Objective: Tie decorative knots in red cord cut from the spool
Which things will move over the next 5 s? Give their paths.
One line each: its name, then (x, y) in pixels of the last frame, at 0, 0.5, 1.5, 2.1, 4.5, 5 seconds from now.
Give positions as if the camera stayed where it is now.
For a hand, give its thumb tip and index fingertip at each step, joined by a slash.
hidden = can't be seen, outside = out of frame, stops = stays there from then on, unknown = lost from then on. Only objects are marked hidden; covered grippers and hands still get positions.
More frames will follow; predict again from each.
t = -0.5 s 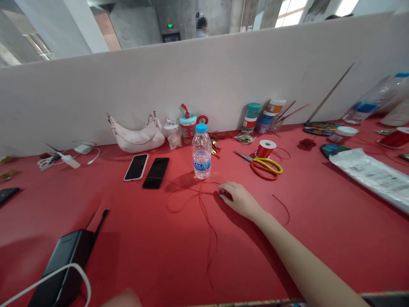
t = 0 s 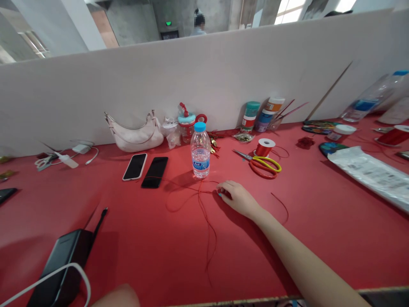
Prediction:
right hand: (223, 193)/(217, 191) (219, 195)/(217, 185) (228, 188)/(225, 179) (218, 194)/(219, 178) (221, 190)/(223, 176) (221, 190)/(223, 176)

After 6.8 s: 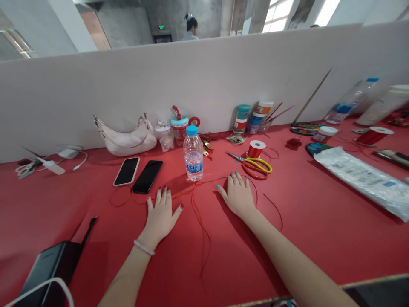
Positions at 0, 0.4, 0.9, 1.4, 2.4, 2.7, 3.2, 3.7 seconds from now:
thin red knotting cord: (192, 193) (192, 193) (192, 193) (192, 193) (192, 193) (192, 193) (196, 194) (201, 198)
left hand: (179, 204)/(169, 189) (180, 204)/(171, 188) (182, 206)/(177, 189) (180, 205)/(173, 189) (194, 195)/(190, 182) (195, 196)/(190, 182) (191, 200)/(193, 201) (198, 204)/(203, 203)
right hand: (220, 186)/(229, 176) (212, 190)/(214, 177) (212, 193)/(213, 179) (214, 191)/(219, 178) (209, 195)/(211, 181) stops

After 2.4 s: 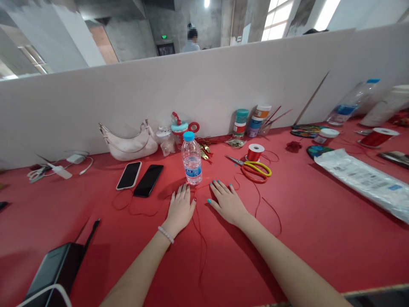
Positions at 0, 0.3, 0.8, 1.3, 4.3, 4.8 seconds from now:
left hand: (193, 199)/(190, 186) (194, 200)/(189, 186) (191, 204)/(193, 205) (197, 208)/(202, 207) (133, 169)/(132, 165) (151, 177)/(153, 174)
right hand: (208, 199)/(210, 185) (210, 198)/(212, 185) (210, 198)/(212, 185) (211, 198)/(212, 185) (214, 195)/(220, 182) (215, 195)/(220, 183)

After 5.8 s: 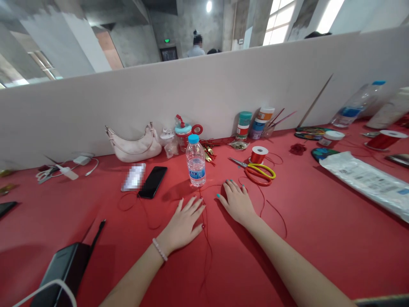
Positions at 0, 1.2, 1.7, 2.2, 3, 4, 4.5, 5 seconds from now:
thin red knotting cord: (201, 196) (203, 197) (208, 197) (203, 204) stops
left hand: (201, 223)/(206, 204) (224, 250)/(231, 232) (203, 203)/(198, 187) (124, 242)/(122, 239) (144, 207)/(142, 210) (186, 277)/(198, 262) (140, 219)/(142, 217) (107, 215)/(100, 208)
right hand: (220, 194)/(224, 183) (221, 196)/(216, 196) (226, 193)/(223, 189) (236, 182)/(233, 179) (234, 186)/(229, 184) (233, 189)/(228, 187) (230, 189)/(227, 188) (208, 216)/(214, 208)

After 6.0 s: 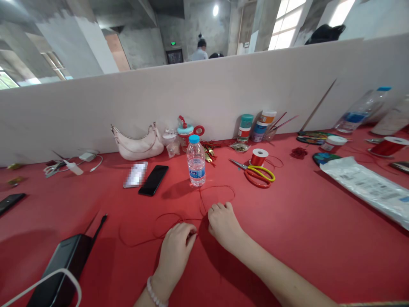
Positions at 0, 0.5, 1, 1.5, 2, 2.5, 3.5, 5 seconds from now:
left hand: (192, 234)/(196, 234) (194, 232)/(199, 231) (198, 219)/(202, 219) (198, 219)/(202, 217) (193, 217)/(196, 207) (194, 217)/(189, 199) (167, 210)/(168, 194) (183, 211)/(177, 197)
right hand: (213, 221)/(211, 219) (218, 217)/(214, 219) (214, 213)/(211, 216) (215, 208)/(212, 211) (243, 177)/(249, 180) (240, 179)/(242, 168) (239, 186)/(235, 177) (215, 201)/(216, 186)

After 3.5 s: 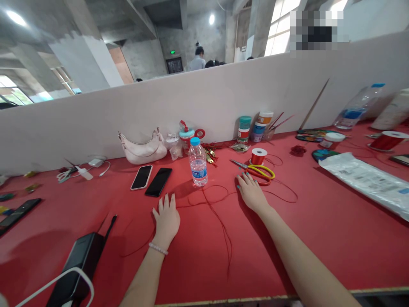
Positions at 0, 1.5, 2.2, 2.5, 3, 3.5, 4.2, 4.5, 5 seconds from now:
left hand: (172, 209)/(173, 194) (188, 210)/(181, 197) (183, 208)/(175, 196) (184, 208)/(175, 196) (180, 205)/(170, 195) (177, 205)/(166, 195) (169, 206)/(166, 203) (171, 206)/(172, 206) (175, 209)/(177, 210)
right hand: (240, 185)/(236, 177) (218, 200)/(218, 186) (219, 199)/(216, 185) (217, 204)/(213, 190) (217, 200)/(216, 188) (221, 194)/(221, 188) (218, 205)/(210, 202) (216, 210)/(209, 209) (224, 260)/(210, 241)

